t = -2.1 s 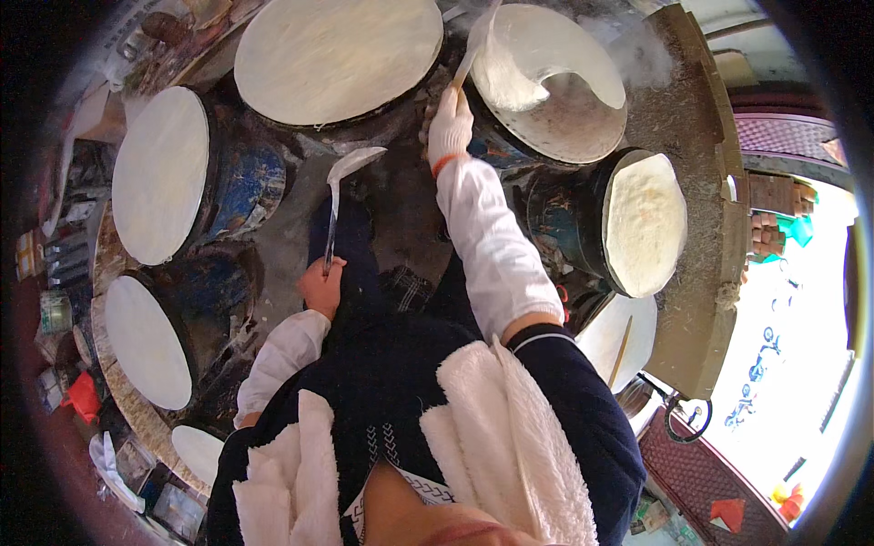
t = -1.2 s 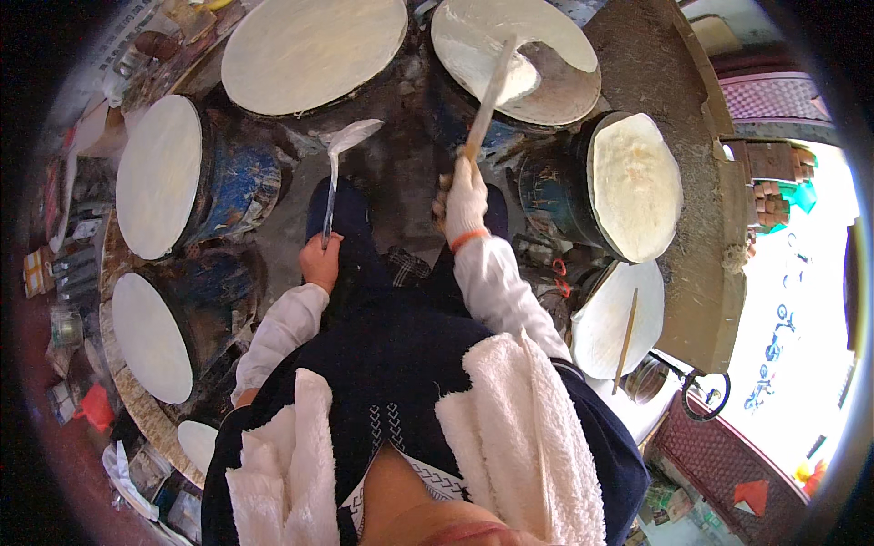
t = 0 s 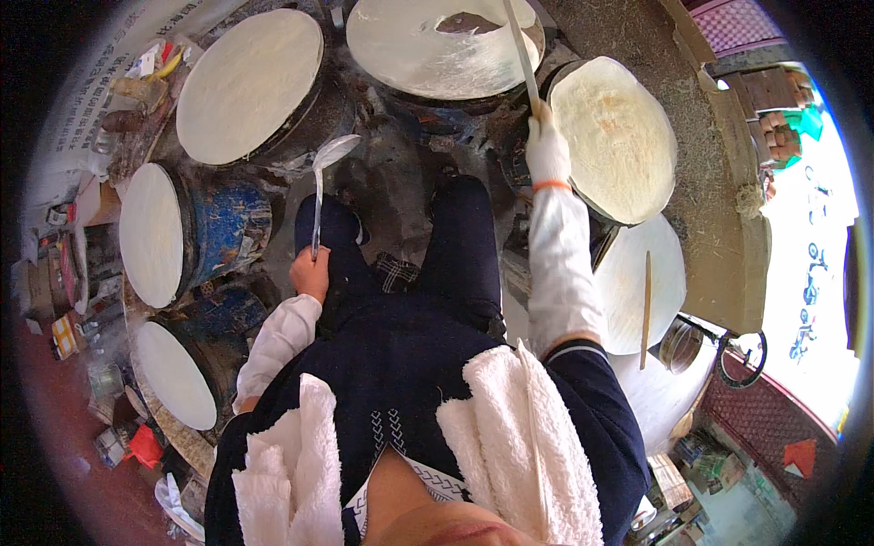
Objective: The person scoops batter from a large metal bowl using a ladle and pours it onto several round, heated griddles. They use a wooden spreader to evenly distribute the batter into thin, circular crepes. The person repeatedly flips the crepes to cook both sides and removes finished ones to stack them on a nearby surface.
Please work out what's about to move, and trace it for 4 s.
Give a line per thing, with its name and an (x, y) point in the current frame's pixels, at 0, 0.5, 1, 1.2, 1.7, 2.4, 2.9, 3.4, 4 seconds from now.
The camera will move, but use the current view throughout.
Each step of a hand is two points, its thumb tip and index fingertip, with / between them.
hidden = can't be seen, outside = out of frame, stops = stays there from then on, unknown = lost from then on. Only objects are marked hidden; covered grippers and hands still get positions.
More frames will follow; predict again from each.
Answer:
metal ladle: (320, 191) (318, 195) (317, 194) (316, 196) (302, 143) (387, 53) (346, 62) (308, 99) (320, 108)
flat wooden spreader: (527, 71) (538, 39) (538, 45) (518, 79) (499, 53) (498, 92) (448, 57) (481, 102) (594, 56)
thin round crepe: (613, 139) (613, 139) (613, 139) (613, 139) (613, 139) (613, 139) (613, 139) (613, 139) (632, 139)
left hand: (324, 249)/(323, 253) (320, 250)/(322, 255) (320, 249)/(320, 254) (322, 252)/(322, 258) (307, 200)/(319, 223) (392, 65)/(398, 73) (334, 66)/(365, 65) (288, 119)/(322, 112) (295, 139)/(326, 131)
right hand: (533, 119)/(543, 101) (534, 73)/(541, 63) (525, 93)/(537, 75) (507, 115)/(519, 95) (501, 83)/(507, 67) (489, 137)/(500, 117) (450, 102)/(461, 82) (479, 138)/(488, 124) (598, 106)/(609, 116)

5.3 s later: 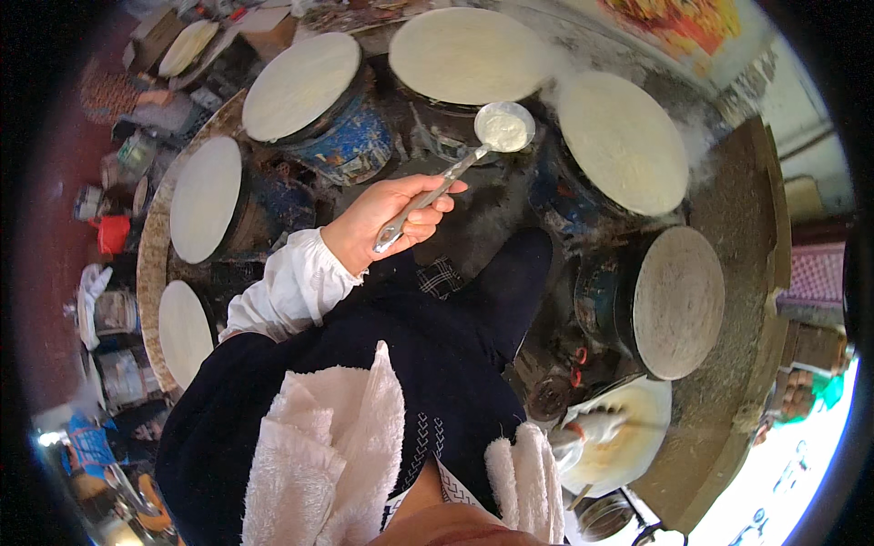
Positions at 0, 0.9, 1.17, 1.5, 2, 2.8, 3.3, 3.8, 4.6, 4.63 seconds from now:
metal ladle: (453, 173) (273, 450) (302, 479) (306, 478) (283, 484) (300, 464) (315, 460) (294, 449) (263, 511) (270, 506)
flat wooden spreader: hidden (234, 344) (255, 418) (264, 439) (257, 448) (243, 444) (252, 434) (263, 461) (246, 475) (254, 474)
left hand: (436, 177)/(462, 187) (286, 448)/(284, 438) (310, 474)/(311, 470) (310, 473)/(313, 470) (293, 488)/(289, 478) (316, 470)/(320, 469) (324, 468)/(327, 465) (301, 446)/(298, 438) (271, 517)/(266, 504) (277, 512)/(271, 500)
right hand: (626, 408)/(616, 403) (267, 337)/(255, 327) (258, 405)/(258, 401) (265, 436)/(268, 434) (259, 432)/(262, 433) (229, 428)/(236, 430) (243, 427)/(254, 425) (263, 461)/(266, 462) (252, 451)/(242, 465) (257, 443)/(248, 455)

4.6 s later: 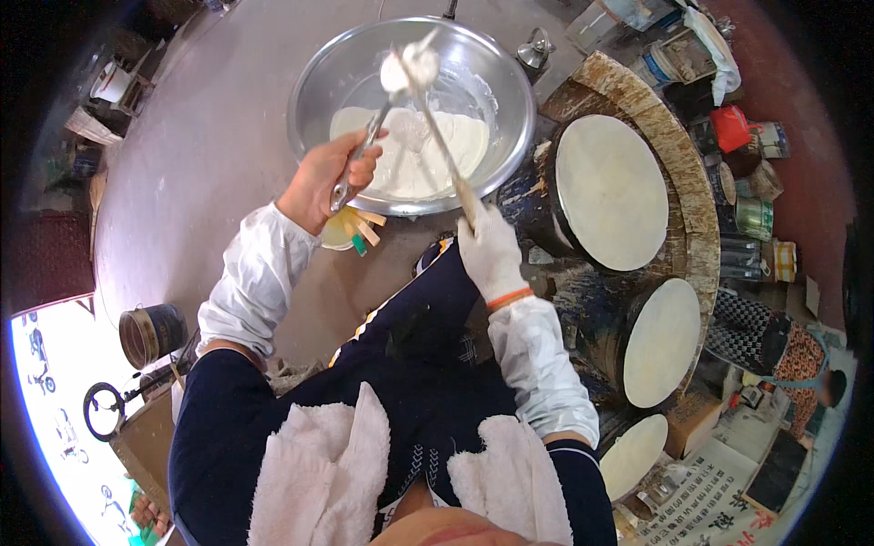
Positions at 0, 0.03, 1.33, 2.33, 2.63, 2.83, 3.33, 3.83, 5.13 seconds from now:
metal ladle: (378, 120) (376, 132) (577, 513) outside outside outside outside (454, 493) (460, 494)
flat wooden spreader: (445, 157) (437, 161) outside (292, 544) (297, 534) (284, 524) (278, 526) (295, 539) (293, 535)
left hand: (359, 127)/(383, 132) (360, 139)/(383, 143) (583, 501)/(570, 500) outside outside outside (400, 538)/(409, 534) (460, 471)/(465, 463) (462, 476)/(463, 467)
right hand: (465, 218)/(463, 173) (466, 229)/(464, 189) outside/(486, 545) (295, 536)/(286, 532) (306, 529)/(296, 525) (299, 520)/(289, 517) (287, 520)/(279, 519) (300, 529)/(294, 527) (293, 530)/(290, 531)

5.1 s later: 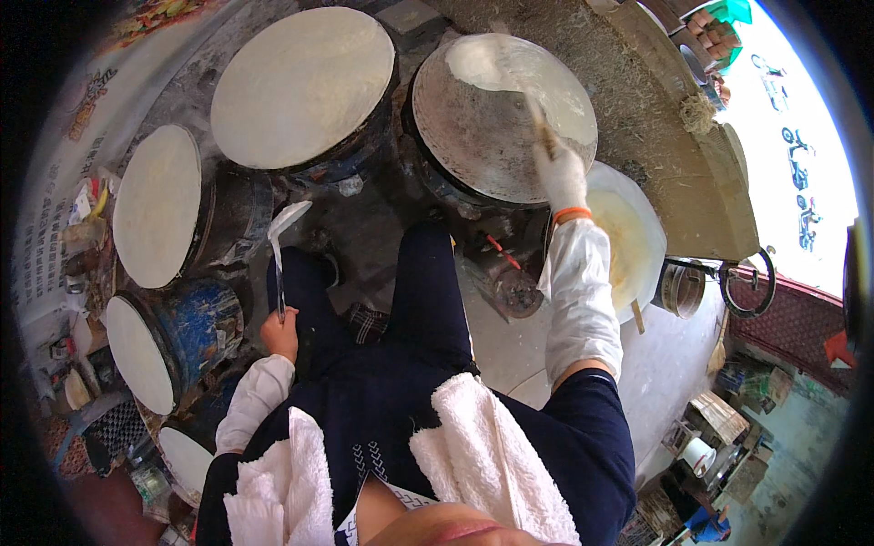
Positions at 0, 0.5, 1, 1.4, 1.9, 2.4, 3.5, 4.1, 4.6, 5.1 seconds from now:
metal ladle: (277, 255) (274, 262) (271, 270) (274, 262) (268, 261) (268, 258) (282, 240) stops
flat wooden spreader: (541, 126) (503, 127) (487, 138) (499, 159) (451, 185) (424, 139) (503, 208) (557, 181) (584, 160) (581, 174)
right hand: (538, 145)/(544, 129) (536, 171)/(537, 150) (531, 189)/(530, 167) (529, 216)/(525, 204) (421, 223)/(428, 214) (411, 153)/(404, 155) (498, 263)/(511, 242) (552, 241)/(563, 224) (566, 199)/(578, 186) (554, 204)/(568, 188)

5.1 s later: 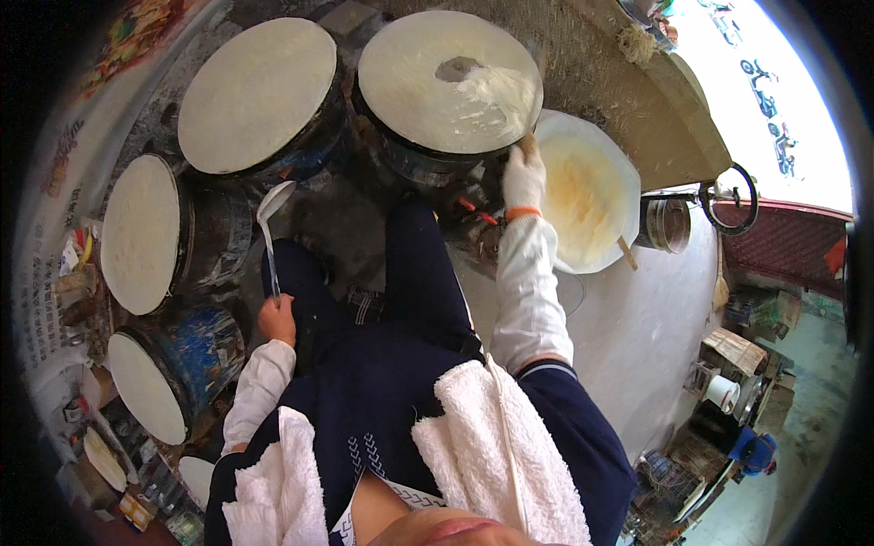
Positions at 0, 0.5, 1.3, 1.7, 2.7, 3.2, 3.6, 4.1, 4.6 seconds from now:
metal ladle: (268, 239) (291, 206) (387, 73) (404, 96) (483, 28) (462, 17) (417, 26) (248, 313) (212, 422)
flat wooden spreader: (533, 116) (520, 146) (480, 116) (446, 110) (525, 84) (511, 84) (488, 76) (315, 212) (236, 435)
left hand: (285, 293)/(288, 299) (307, 271)/(321, 283) (391, 79)/(397, 88) (397, 108)/(411, 118) (488, 38)/(486, 49) (455, 12)/(461, 18) (417, 31)/(431, 38) (236, 326)/(270, 311) (225, 434)/(227, 410)
right hand: (513, 149)/(524, 133) (498, 175)/(511, 155) (496, 162)/(500, 142) (449, 160)/(456, 141) (527, 132)/(536, 121) (513, 111)/(518, 104) (499, 107)/(510, 96) (357, 252)/(344, 255) (221, 383)/(232, 379)

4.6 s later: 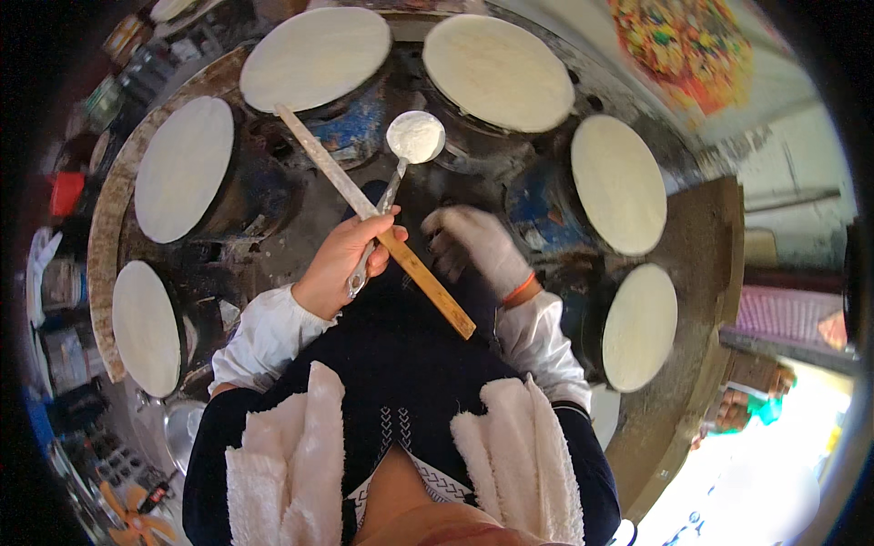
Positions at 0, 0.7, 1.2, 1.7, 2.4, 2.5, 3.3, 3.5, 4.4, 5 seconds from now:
metal ladle: (391, 191) (316, 131) (255, 241) (218, 414) (213, 455) (208, 452) (202, 446) (211, 458) (236, 465) (241, 453)
flat wooden spreader: (377, 225) (309, 177) (271, 260) (244, 425) (237, 462) (231, 459) (223, 454) (228, 458) (209, 385) (224, 419)
thin round crepe: (498, 72) (530, 40) outside (171, 161) (73, 338) (73, 338) (74, 335) (80, 393) (80, 393) hidden
left hand: (388, 215)/(404, 212) (305, 166)/(321, 155) (263, 253)/(284, 240) (234, 424)/(236, 404) (228, 468)/(225, 451) (224, 466)/(222, 448) (215, 458)/(214, 442) (216, 461)/(215, 444) (239, 472)/(238, 458) (248, 451)/(250, 444)
right hand: (450, 214)/(440, 220) (553, 29)/(565, 32) outside (66, 144)/(75, 121) unknown

